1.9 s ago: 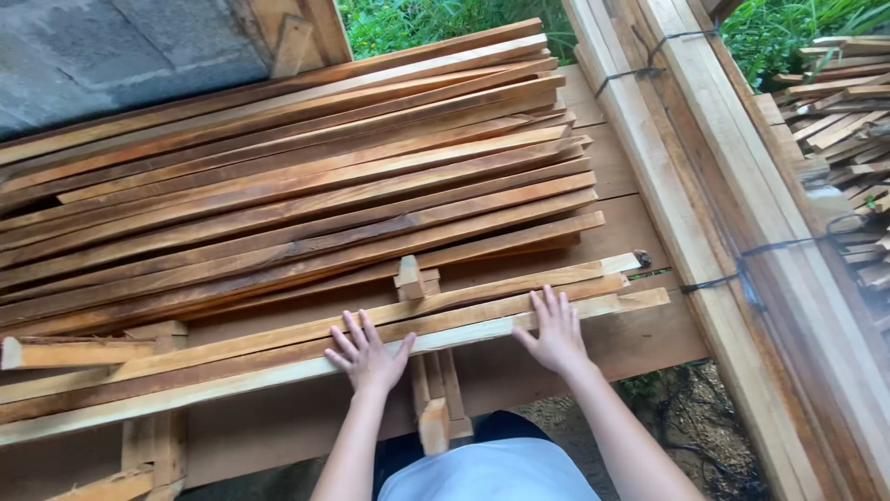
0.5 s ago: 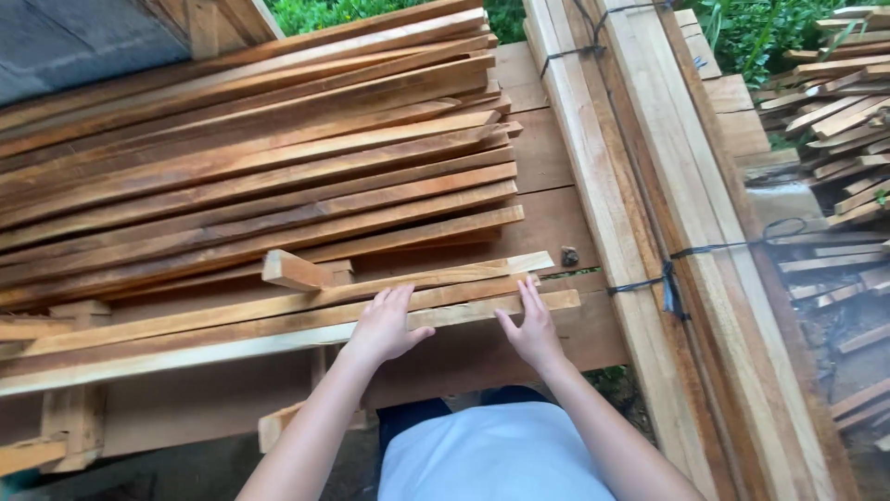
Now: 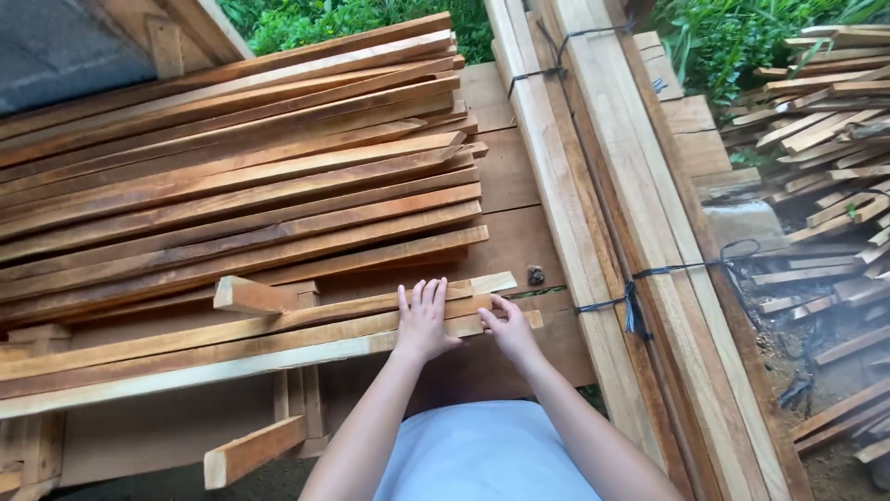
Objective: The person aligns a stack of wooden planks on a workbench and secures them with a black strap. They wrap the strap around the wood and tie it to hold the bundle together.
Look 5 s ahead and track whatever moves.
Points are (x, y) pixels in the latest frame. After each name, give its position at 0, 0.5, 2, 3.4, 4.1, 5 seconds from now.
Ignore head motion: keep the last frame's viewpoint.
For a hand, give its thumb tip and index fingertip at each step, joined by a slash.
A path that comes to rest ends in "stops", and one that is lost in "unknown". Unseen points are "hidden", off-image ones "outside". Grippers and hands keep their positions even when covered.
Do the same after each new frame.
pale cream wooden plank: (236, 367) (225, 368) (217, 362) (195, 378) (160, 387) (30, 440)
brown wooden plank: (236, 349) (227, 349) (225, 340) (194, 335) (174, 338) (56, 380)
golden tan wooden plank: (236, 331) (228, 327) (225, 319) (184, 315) (184, 315) (77, 360)
orange-brown wooden plank with dark side: (533, 320) (519, 322) (492, 316) (219, 350) (219, 361) (58, 415)
left hand: (456, 345)/(443, 281) (440, 347)/(432, 287) (426, 343)/(405, 288) (347, 336)/(344, 345) (376, 363)/(374, 373) (194, 397)/(198, 389)
right hand: (480, 311)/(492, 298) (440, 318)/(446, 311) (523, 275)/(519, 286) (399, 304)/(406, 275) (365, 344)/(364, 312) (186, 370)/(202, 340)

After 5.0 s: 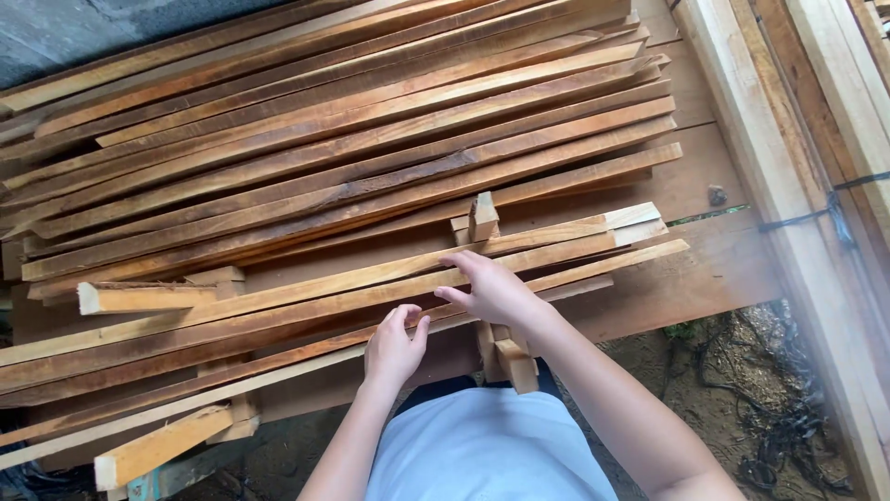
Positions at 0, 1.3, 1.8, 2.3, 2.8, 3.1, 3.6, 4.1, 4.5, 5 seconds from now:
pale cream wooden plank: (285, 373) (268, 372) (268, 359) (266, 349) (269, 343) (266, 342) (280, 338) (321, 320) (365, 317) (356, 315)
brown wooden plank: (285, 315) (253, 323) (253, 323) (253, 323) (253, 323) (253, 323) (266, 321) (326, 300) (374, 298) (373, 293)
golden tan wooden plank: (285, 295) (290, 297) (290, 297) (290, 297) (290, 297) (290, 297) (290, 297) (302, 288) (323, 287) (310, 286)
orange-brown wooden plank with dark side: (327, 345) (342, 337) (343, 330) (678, 243) (683, 255) (679, 247) (679, 247) (679, 247) (679, 247) (635, 255)
left hand: (427, 323)/(420, 316) (278, 348)/(282, 368) (281, 337)/(287, 358) (247, 341)/(263, 359) (251, 345)/(258, 357) (266, 344)/(277, 356) (420, 320)/(413, 281) (525, 285)/(526, 238) (527, 293)/(530, 227) (527, 297)/(529, 229)
right hand: (441, 294)/(440, 264) (403, 316)/(429, 328) (414, 300)/(441, 322) (410, 303)/(434, 315) (422, 307)/(444, 316) (421, 309)/(431, 321) (418, 307)/(419, 267) (577, 249)/(600, 230) (578, 246)/(595, 231) (645, 219)/(654, 221)

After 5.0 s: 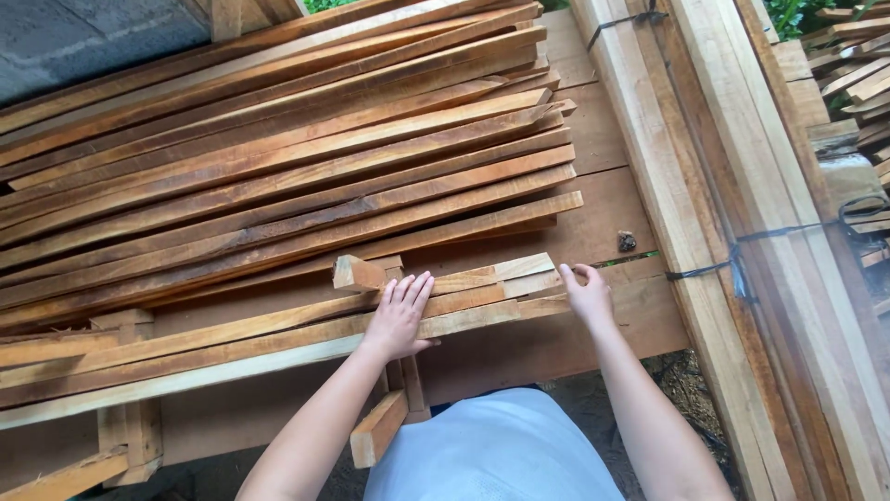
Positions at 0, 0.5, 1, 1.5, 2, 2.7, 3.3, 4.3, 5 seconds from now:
pale cream wooden plank: (236, 366) (242, 374) (250, 370) (240, 370) (237, 358) (280, 346) (316, 352) (301, 368) (305, 359)
brown wooden plank: (243, 347) (251, 353) (259, 350) (249, 348) (247, 334) (293, 316) (333, 324) (316, 345) (315, 339)
golden tan wooden plank: (243, 324) (244, 333) (251, 331) (243, 335) (237, 328) (247, 342) (282, 334) (274, 331) (271, 329)
orange-brown wooden plank with dark side: (542, 306) (505, 310) (509, 308) (514, 306) (512, 308) (523, 302) (574, 298) (562, 309) (549, 312)
left hand: (431, 346)/(430, 278) (432, 346)/(430, 279) (433, 345)/(433, 280) (432, 343)/(437, 283) (432, 339)/(434, 271) (439, 335)/(447, 269) (504, 335)/(502, 262) (505, 335)/(502, 272) (506, 337)/(494, 269)
right hand: (560, 268)/(575, 268) (523, 271)/(548, 264) (534, 263)/(546, 262) (539, 263)/(543, 262) (536, 271)/(524, 279) (541, 270)/(535, 269) (594, 266)/(597, 259) (606, 269)/(614, 255) (582, 293)/(578, 277)

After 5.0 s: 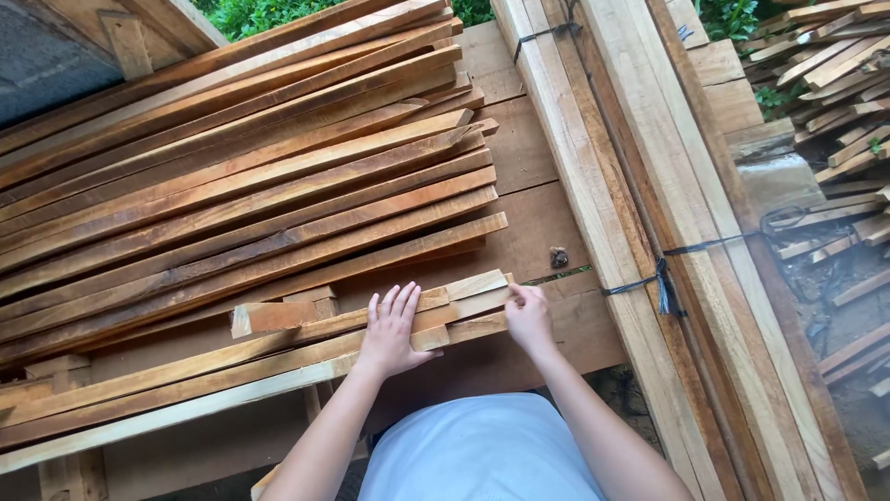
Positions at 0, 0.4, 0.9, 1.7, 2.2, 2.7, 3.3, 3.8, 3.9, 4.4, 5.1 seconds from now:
right hand: (512, 305)/(510, 289) (500, 270)/(497, 274) (514, 273)/(509, 274) (506, 299)/(515, 267) (506, 292)/(513, 267) (514, 288)/(517, 260) (514, 304)/(510, 301) (519, 301)/(518, 288) (519, 302)/(519, 286) (508, 254)/(489, 266) (508, 264)/(496, 274)

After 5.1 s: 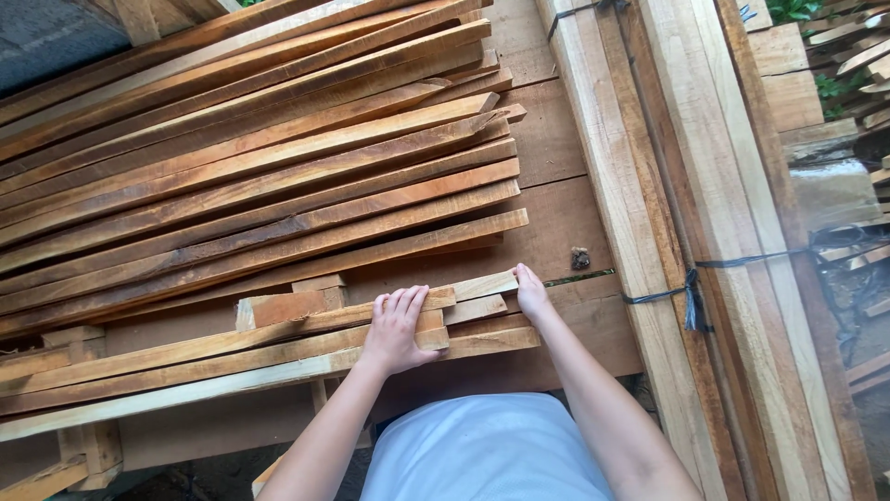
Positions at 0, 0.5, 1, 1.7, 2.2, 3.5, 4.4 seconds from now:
orange-brown wooden plank with dark side: (494, 342) (494, 342) (494, 342) (470, 342) (482, 343) (482, 343) (480, 333)
right hand: (520, 266)/(506, 275) (500, 274)/(497, 276) (509, 269)/(498, 267) (464, 320)/(465, 295) (492, 305)/(507, 298) (510, 287)/(515, 283) (506, 341)/(504, 316)

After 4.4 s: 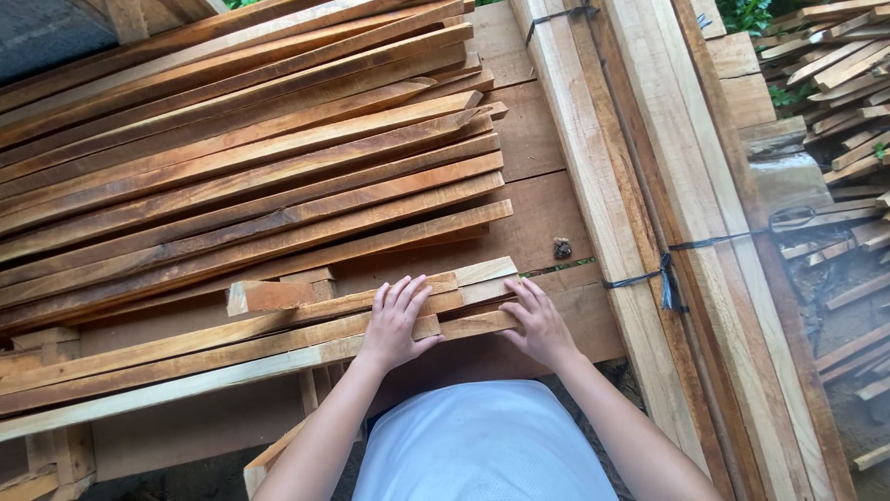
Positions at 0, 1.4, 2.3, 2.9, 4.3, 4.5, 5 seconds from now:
brown wooden plank: (222, 358) (218, 358) (205, 363) (208, 361) (227, 360) (227, 360) (217, 363)
golden tan wooden plank: (222, 334) (219, 336) (205, 339) (209, 337) (264, 328) (259, 332) (252, 332)
orange-brown wooden plank with dark side: (477, 324) (472, 318) (481, 318) (482, 319) (498, 318) stops
left hand: (437, 340)/(430, 289) (420, 345)/(413, 321) (427, 345)/(421, 320) (441, 333)/(424, 292) (499, 284)/(495, 270) (459, 303)/(451, 295) (447, 321)/(437, 299)
right hand: (502, 333)/(500, 308) (499, 324)/(500, 298) (502, 258)/(493, 251) (507, 257)/(490, 261) (511, 254)/(486, 265) (510, 255)/(485, 268) (513, 252)/(486, 258)

